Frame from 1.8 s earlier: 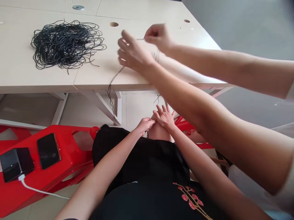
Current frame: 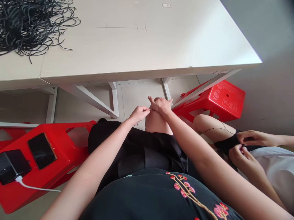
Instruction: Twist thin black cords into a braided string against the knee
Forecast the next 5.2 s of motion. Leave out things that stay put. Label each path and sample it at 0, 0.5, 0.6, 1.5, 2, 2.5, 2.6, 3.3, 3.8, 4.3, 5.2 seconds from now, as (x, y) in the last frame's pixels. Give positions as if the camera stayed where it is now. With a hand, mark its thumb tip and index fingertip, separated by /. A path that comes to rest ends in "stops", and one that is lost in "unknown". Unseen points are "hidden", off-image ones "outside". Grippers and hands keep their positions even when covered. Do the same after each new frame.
left hand: (150, 112)/(151, 113) (150, 112)/(150, 111) (150, 113)/(150, 111) (150, 111)/(150, 110) (150, 110)/(150, 110) (150, 110)/(149, 110) (149, 109)/(149, 111) (148, 106)/(148, 112) (149, 107)/(149, 111) (151, 110)/(149, 110) unknown
right hand: (149, 96)/(154, 106) (149, 96)/(154, 105) (148, 96)/(154, 105) (149, 95)/(155, 104) (149, 95)/(155, 105) (149, 95)/(155, 105) (149, 95)/(155, 105) (150, 95)/(155, 105) (150, 95)/(155, 105) (152, 99)/(154, 103) (173, 92)/(164, 95)

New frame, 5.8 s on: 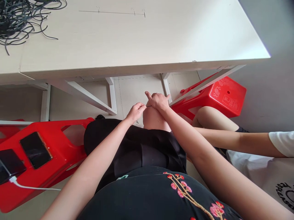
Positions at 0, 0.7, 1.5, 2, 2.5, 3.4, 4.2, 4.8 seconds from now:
thin black cord: (148, 106) (149, 107) (152, 106) (153, 106) stops
left hand: (146, 106)/(146, 109) (147, 107)/(146, 110) (150, 104)/(152, 106) (150, 104)/(152, 106) (153, 106)/(151, 108) (153, 106)/(151, 108) (158, 106)/(156, 107) (158, 107)/(155, 109)
right hand: (147, 92)/(153, 102) (148, 91)/(153, 102) (152, 90)/(156, 102) stops

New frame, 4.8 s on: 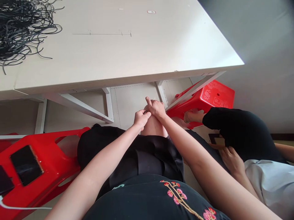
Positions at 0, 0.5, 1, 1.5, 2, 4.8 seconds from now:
thin black cord: (147, 111) (147, 115) (147, 122) (166, 144) (157, 135) (147, 117)
left hand: (151, 114)/(148, 116) (151, 117)/(150, 118) (152, 123)/(151, 123) (170, 146)/(168, 149) (158, 137)/(158, 139) (147, 117)/(146, 118)
right hand: (146, 98)/(149, 108) (146, 105)/(146, 112) (146, 110)/(145, 112) (172, 133)/(169, 143) (162, 126)/(160, 121) unknown

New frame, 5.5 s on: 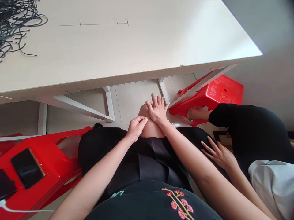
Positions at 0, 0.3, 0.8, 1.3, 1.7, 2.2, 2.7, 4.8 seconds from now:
thin black cord: (148, 119) (149, 119) (149, 119) (150, 119) (151, 120) (154, 122) (161, 148) hidden

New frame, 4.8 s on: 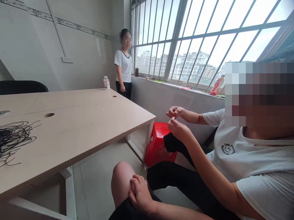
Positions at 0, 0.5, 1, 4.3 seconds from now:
right hand: (133, 193)/(130, 184) (133, 190)/(131, 181) (133, 189)/(132, 180) (147, 176)/(140, 164)

